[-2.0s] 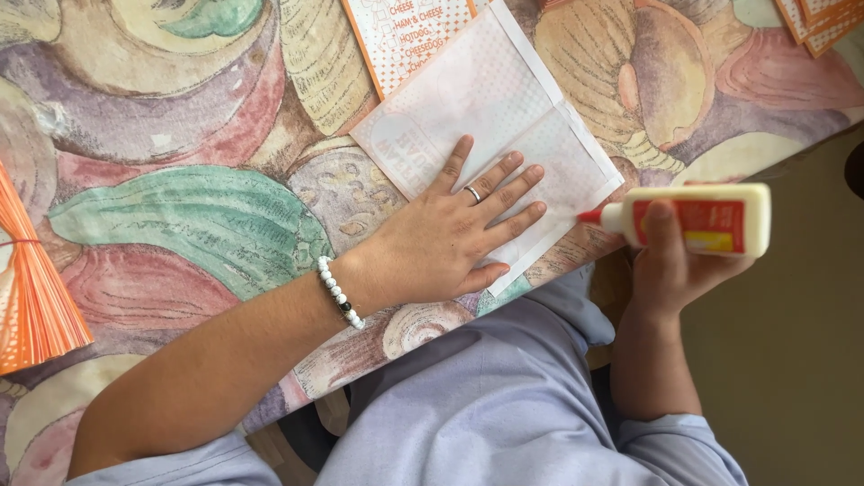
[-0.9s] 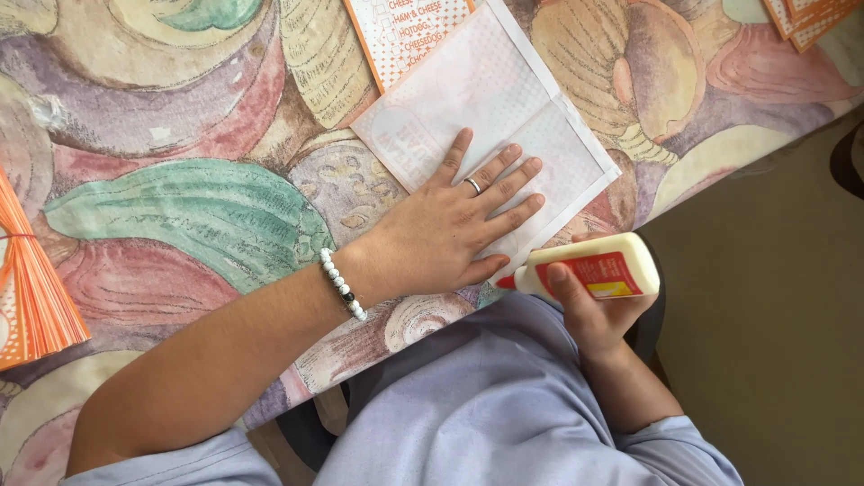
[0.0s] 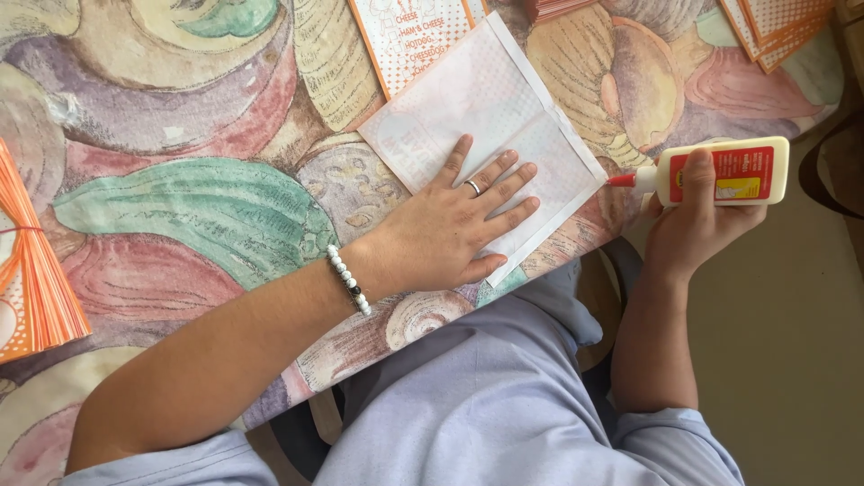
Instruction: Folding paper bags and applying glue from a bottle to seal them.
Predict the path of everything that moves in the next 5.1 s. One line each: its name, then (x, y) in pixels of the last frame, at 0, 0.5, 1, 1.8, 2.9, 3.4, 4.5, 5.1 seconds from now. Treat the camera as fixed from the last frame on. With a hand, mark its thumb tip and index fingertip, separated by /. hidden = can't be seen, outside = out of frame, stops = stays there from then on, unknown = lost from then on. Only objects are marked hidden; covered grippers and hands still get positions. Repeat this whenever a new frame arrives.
white glue bottle with red nozzle: (713, 174) (719, 124) (688, 93) stops
orange and white Waffle Haus paper bag: (483, 146) (484, 144) (495, 149) (520, 260) (536, 157) (528, 186) (543, 190) (536, 190)
left hand: (508, 260)/(536, 202) (506, 259)/(537, 202) (499, 253)/(530, 247) (507, 171)/(518, 198) (500, 176)/(510, 151) (517, 239)/(528, 223) (484, 158)/(491, 151) (476, 155)/(488, 145)
right hand: (703, 149)/(720, 172) (702, 106)/(698, 121) (551, 118)/(601, 12) (611, 223)/(552, 222) (567, 181)/(635, 88) (601, 220)/(604, 195) (616, 187)/(683, 109) (642, 186)/(709, 113)

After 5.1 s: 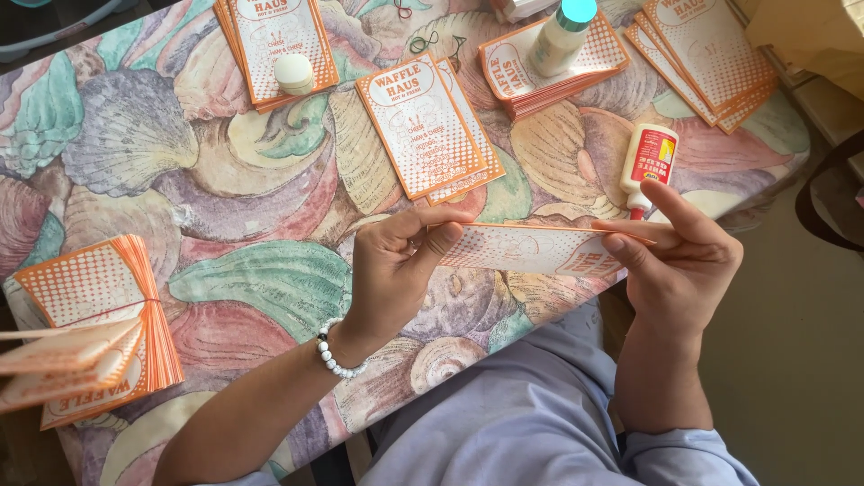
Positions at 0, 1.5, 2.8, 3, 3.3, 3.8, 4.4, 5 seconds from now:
white glue bottle with red nozzle: (649, 162) (649, 162) (649, 162) (649, 162) (649, 162) (649, 162) (649, 162) (685, 172)
orange and white Waffle Haus paper bag: (540, 248) (513, 191) (680, 71) stops
orange and white Waffle Haus paper bag: (420, 126) (420, 126) (431, 126) (454, 116) (502, 100) (449, 176) (488, 190) (497, 202)
left hand: (459, 228)/(469, 220) (409, 188)/(424, 175) (432, 203)/(436, 189) (430, 203)/(431, 169) (426, 187)/(429, 158) (460, 216)/(473, 202) (446, 224)/(446, 231) (482, 290)/(522, 224)
right hand: (607, 240)/(651, 180) (550, 299)/(529, 252) (475, 170)/(479, 125) (501, 162)/(504, 131) (571, 139)/(567, 139) (491, 218)/(484, 217) (591, 186)/(620, 147) (660, 181)/(674, 164)

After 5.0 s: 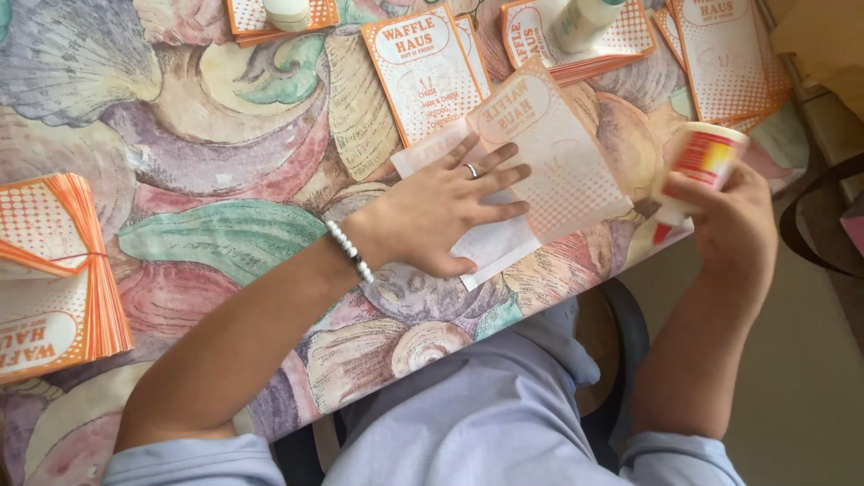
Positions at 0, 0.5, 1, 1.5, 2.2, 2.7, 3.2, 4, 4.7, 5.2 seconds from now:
white glue bottle with red nozzle: (699, 173) (604, 269) (552, 277) (540, 289) (580, 269) (612, 252) (617, 254) (696, 248) (702, 262) (580, 292)
orange and white Waffle Haus paper bag: (513, 182) (504, 180) (494, 177) (487, 176) (482, 174) (480, 175) (482, 173) (499, 172) (528, 165) (514, 174)
left hand: (478, 273)/(528, 209) (464, 277)/(534, 223) (467, 279)/(529, 220) (470, 279)/(531, 219) (466, 276)/(529, 217) (464, 276)/(530, 217) (461, 276)/(529, 215) (470, 242)/(495, 209) (560, 236)/(582, 199) (506, 273)/(528, 235)
right hand: (672, 179)/(688, 163) (577, 255)/(619, 230) (517, 261)/(537, 260) (509, 270)/(523, 269) (550, 247)/(576, 265) (582, 229)/(607, 233) (594, 229)/(614, 234) (686, 233)/(688, 227) (674, 244)/(690, 237) (542, 280)/(556, 267)

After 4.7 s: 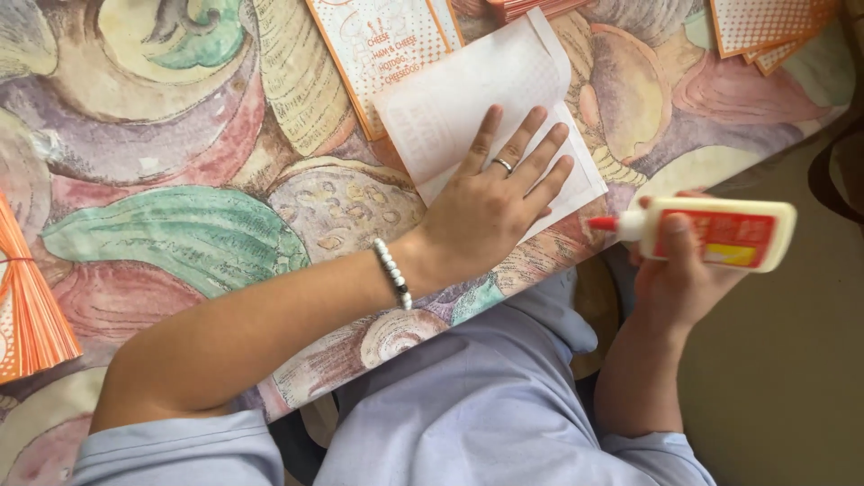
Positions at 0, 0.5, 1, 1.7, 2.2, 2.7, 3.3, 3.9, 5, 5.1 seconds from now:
white glue bottle with red nozzle: (709, 234) (564, 275) (548, 285) (658, 239) (681, 220) (708, 213) (700, 210) (706, 122) (684, 115) (684, 115)
orange and white Waffle Haus paper bag: (489, 135) (481, 146) (479, 144) (481, 145) (479, 143) (477, 145) (479, 144) (477, 146) (519, 325) (486, 309)
left hand: (543, 210)/(568, 165) (479, 258)/(505, 211) (473, 259)/(503, 210) (474, 261)/(506, 210) (472, 262)/(506, 210) (471, 259)/(503, 208) (472, 258)/(503, 209) (464, 260)/(498, 221) (435, 158)/(463, 181) (468, 205)/(491, 218)
right hand: (676, 213)/(697, 202) (523, 261)/(539, 245) (514, 266)/(529, 251) (614, 210)/(640, 210) (641, 193)/(662, 192) (671, 186)/(718, 194) (666, 183)/(677, 185) (681, 122)/(692, 125) (600, 252)/(580, 102) (536, 271)/(519, 132)

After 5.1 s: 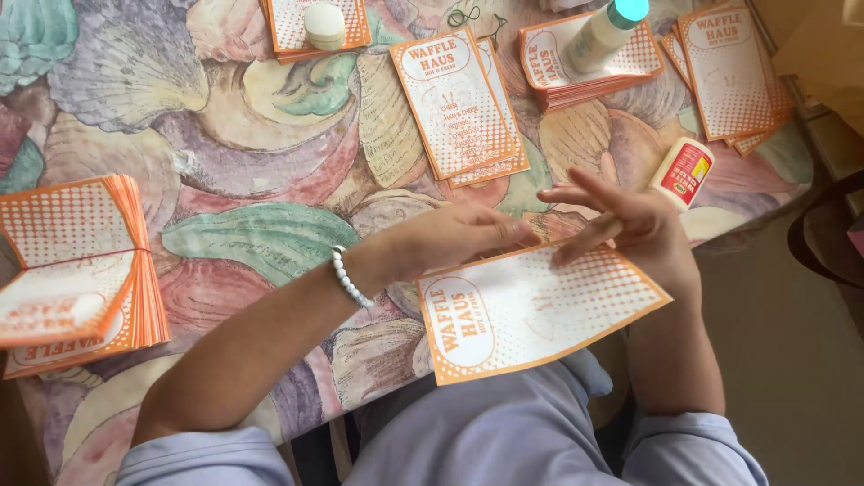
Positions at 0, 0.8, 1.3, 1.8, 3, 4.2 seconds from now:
orange and white Waffle Haus paper bag: (537, 311) (559, 223) (564, 217) (571, 218) (560, 219) (514, 217)
left hand: (527, 226)/(538, 243) (505, 215)/(510, 187) (538, 238)/(543, 213) (515, 210)/(519, 194) (499, 188)/(499, 187) (507, 194)/(514, 186)
right hand: (584, 275)/(573, 172) (581, 209)/(648, 125) (595, 236)/(699, 156) (584, 252)/(638, 161) (626, 221)/(690, 161) (510, 229)/(541, 188)

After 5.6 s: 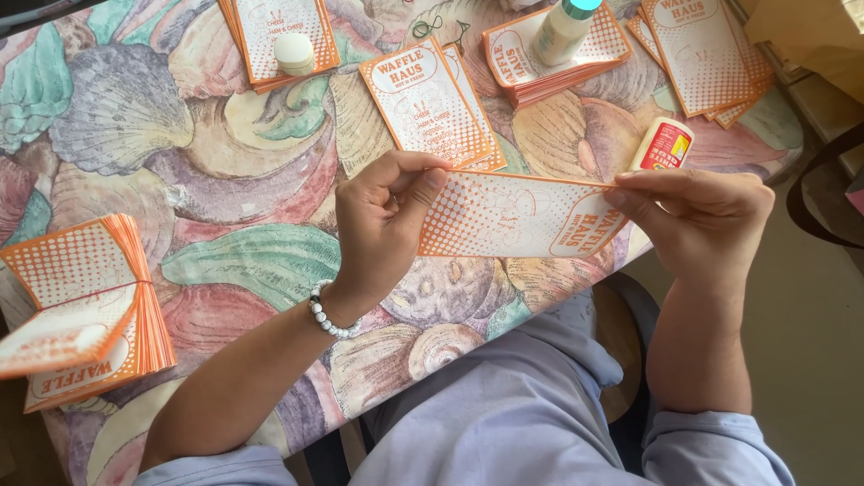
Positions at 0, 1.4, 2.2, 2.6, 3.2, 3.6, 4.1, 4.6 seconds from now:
orange and white Waffle Haus paper bag: (524, 215) (505, 198) (726, 41) (695, 32) stops
orange and white Waffle Haus paper bag: (425, 108) (425, 108) (425, 108) (425, 108) (530, 77) (501, 153) (494, 179) (517, 186)
left hand: (442, 172)/(446, 167) (429, 160)/(433, 159) (447, 176)/(437, 155) (441, 194)/(433, 175) (433, 179)/(431, 181) (457, 191)/(467, 177) (454, 188)/(460, 196) (496, 246)/(509, 200)
right hand: (607, 187)/(629, 175) (666, 173)/(639, 198) (742, 47)/outside (489, 144)/(505, 108) (584, 126)/(582, 131) (519, 200)/(516, 189) (572, 203)/(590, 186) (640, 158)/(709, 132)

